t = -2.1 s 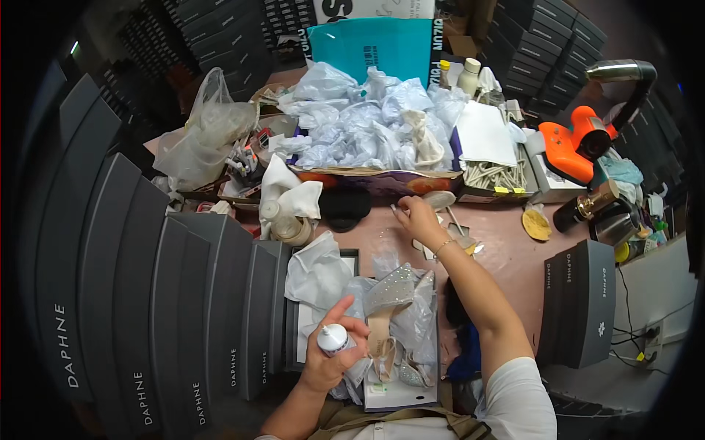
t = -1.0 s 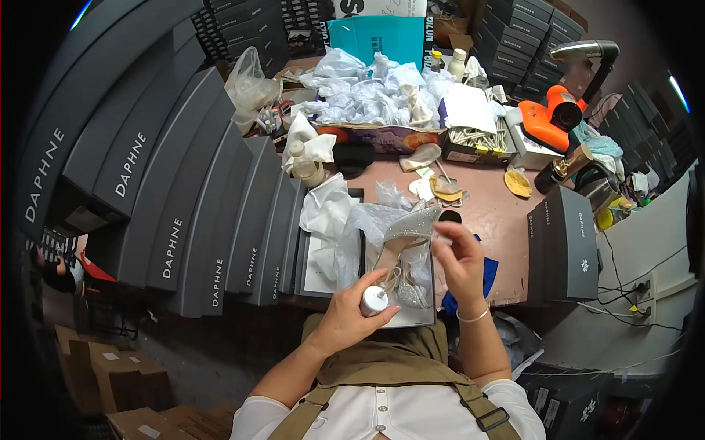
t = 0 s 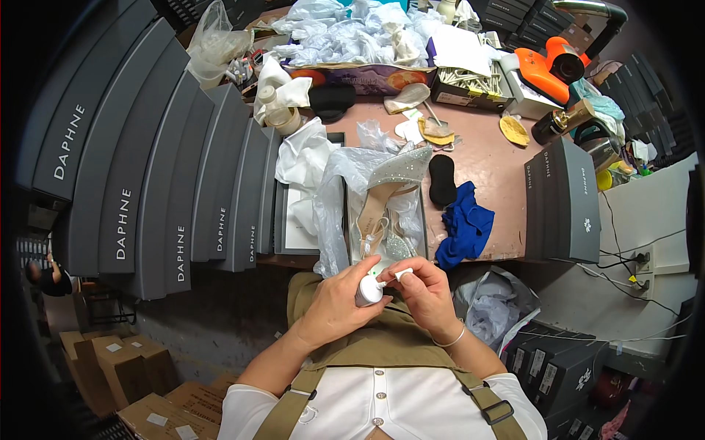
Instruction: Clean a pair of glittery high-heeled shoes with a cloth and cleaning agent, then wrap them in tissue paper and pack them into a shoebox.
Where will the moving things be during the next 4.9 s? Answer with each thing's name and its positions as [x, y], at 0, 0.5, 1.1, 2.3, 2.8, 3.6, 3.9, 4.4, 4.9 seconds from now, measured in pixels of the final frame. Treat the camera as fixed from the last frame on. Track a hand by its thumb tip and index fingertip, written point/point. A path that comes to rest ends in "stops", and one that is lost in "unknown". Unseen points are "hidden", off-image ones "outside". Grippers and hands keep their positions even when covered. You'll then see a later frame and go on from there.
white glue tube: [369, 290] [368, 292] [455, 189] [460, 136] stops
small white tube cap: [403, 273] [393, 282] [469, 147] [447, 107] stops
glittery high-heeled shoe: [386, 188] [386, 188] [386, 188] [384, 183] [345, 225] [345, 238] [346, 240] [348, 239] [366, 233]
left hand: [386, 300]/[377, 255] [382, 302]/[372, 257] [384, 234]/[371, 198] [375, 183]/[373, 159] [349, 210]/[361, 219] [349, 225]/[359, 218] [347, 228]/[359, 221] [349, 228]/[360, 221] [376, 231]/[373, 221]
right hand: [405, 275]/[391, 271] [394, 286]/[388, 281] [438, 221]/[440, 203] [442, 253]/[442, 251] [456, 235]/[461, 230] [396, 136]/[393, 132] [385, 139]/[382, 135] [385, 139]/[379, 134] [424, 161]/[410, 150]

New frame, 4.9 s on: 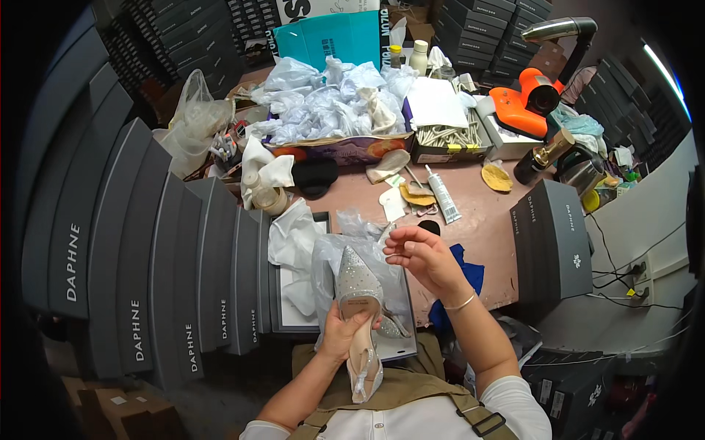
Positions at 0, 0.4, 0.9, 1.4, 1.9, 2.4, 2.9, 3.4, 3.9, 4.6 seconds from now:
glittery high-heeled shoe: [360, 310] [365, 333] [361, 333] [359, 334] [359, 334] [362, 335] [372, 336] stops
left hand: [368, 310]/[365, 299] [374, 337]/[363, 315] [366, 340]/[353, 319] [365, 338]/[350, 323] [363, 341]/[348, 323] [370, 338]/[357, 318] [379, 338]/[368, 320] [375, 343]/[363, 324] stops
right hand: [408, 244]/[393, 234] [386, 302]/[378, 282] [377, 304]/[371, 285] [378, 303]/[371, 284] [376, 304]/[374, 285] [383, 308]/[378, 288] [412, 310]/[410, 284] [400, 300]/[392, 290] [400, 296]/[394, 290] [402, 292]/[393, 288]

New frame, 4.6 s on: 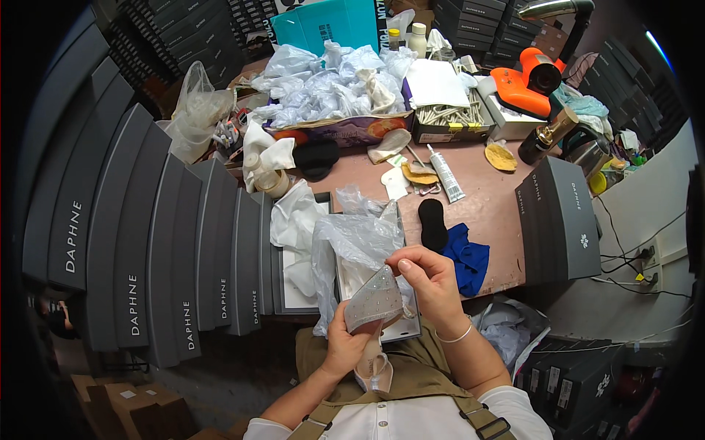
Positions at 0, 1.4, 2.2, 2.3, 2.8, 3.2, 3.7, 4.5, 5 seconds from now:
glittery high-heeled shoe: [372, 316] [358, 290] [357, 286] [357, 287] [361, 296] [361, 305] stops
left hand: [376, 323]/[365, 304] [360, 299]/[367, 291] [360, 297]/[367, 289] [359, 297]/[366, 289] [365, 302]/[368, 291] [366, 314]/[367, 301] [368, 316]/[367, 299] [366, 310]/[367, 296] [370, 316]/[363, 298]
right hand: [400, 264]/[391, 260] [375, 181]/[371, 177] [376, 181]/[370, 176] [378, 177]/[372, 172] [398, 223]/[383, 211] [386, 262]/[373, 245] [377, 274]/[366, 251] [368, 283]/[361, 255] [366, 286]/[362, 256]

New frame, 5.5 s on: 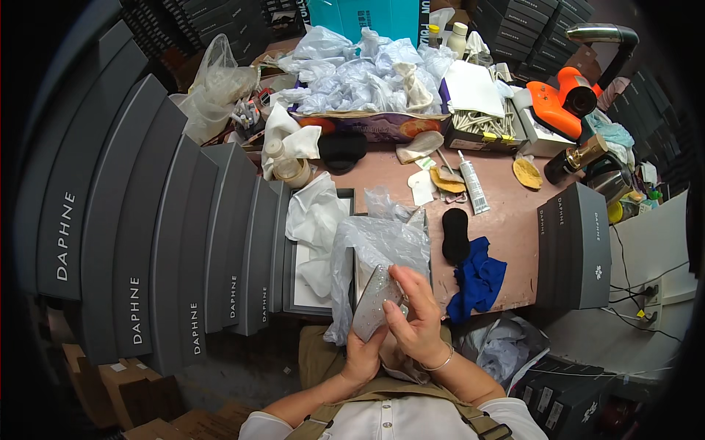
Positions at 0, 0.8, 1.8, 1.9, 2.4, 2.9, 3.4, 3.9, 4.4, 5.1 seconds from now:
glittery high-heeled shoe: [378, 316] [382, 317] [395, 337] [393, 337] [384, 335] stops
left hand: [387, 327]/[378, 303] [387, 330]/[386, 309] [356, 325]/[366, 315] [355, 325]/[363, 314] [348, 321]/[353, 310] [348, 322]/[352, 311] [354, 328]/[353, 312] [352, 329]/[351, 315] stops
right hand: [389, 305]/[395, 268] [380, 314]/[391, 263] [388, 349]/[376, 313] [386, 348]/[373, 312] [378, 346]/[364, 311] stops

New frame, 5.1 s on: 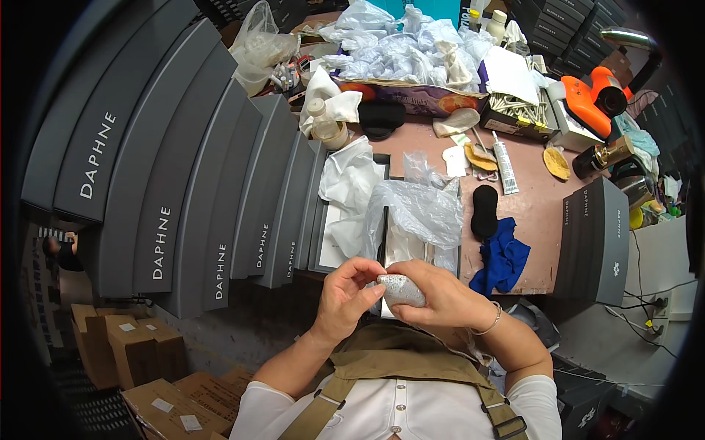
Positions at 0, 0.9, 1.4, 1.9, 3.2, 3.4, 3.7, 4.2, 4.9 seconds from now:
glittery high-heeled shoe: [409, 299] [407, 301] [419, 291] [387, 272] [362, 286] [373, 277] [377, 264] [381, 268] [374, 289]
left hand: [379, 288]/[382, 272] [374, 286]/[379, 275] [395, 301]/[381, 253] [390, 277]/[381, 235] [368, 287]/[370, 262] [377, 277]/[380, 253] [383, 263]/[386, 246] [384, 269]/[388, 248] [377, 291]/[384, 267]
right hand: [401, 309]/[390, 270] [399, 310]/[389, 272] [404, 299]/[400, 258] [393, 274]/[408, 219] [516, 231]/[510, 237] [509, 249]/[516, 248] [507, 254]/[515, 248] [452, 154]/[451, 149] [477, 184]/[465, 175]

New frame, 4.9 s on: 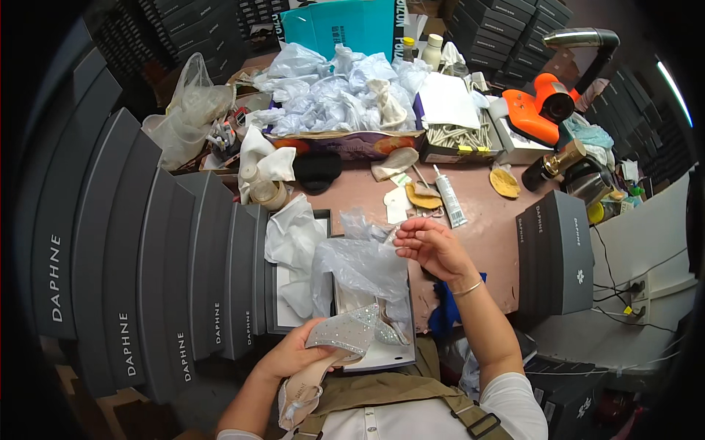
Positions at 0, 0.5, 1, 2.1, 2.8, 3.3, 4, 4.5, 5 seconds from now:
glittery high-heeled shoe: [331, 349] [340, 382] [343, 391] [344, 395] [317, 360] [317, 318] [294, 275] [292, 270] [289, 283]
translucent white wrapping sheet: [358, 266] [358, 266] [358, 266] [358, 266] [358, 266] [358, 266] [357, 263] [355, 308] [315, 283]
left hand: [334, 351]/[337, 327] [336, 387]/[343, 362] [340, 395]/[346, 373] [343, 398]/[350, 377] [329, 368]/[330, 340] [319, 306]/[315, 294] [296, 295]/[293, 279] [289, 287]/[292, 276] [287, 310]/[290, 296]
right hand: [418, 233]/[405, 226] [422, 362]/[408, 352] [421, 376]/[408, 369] [419, 380]/[407, 376] [406, 356]/[401, 356] [361, 412]/[355, 343] [380, 277]/[390, 246] [392, 312]/[390, 295] [308, 296]/[303, 266]

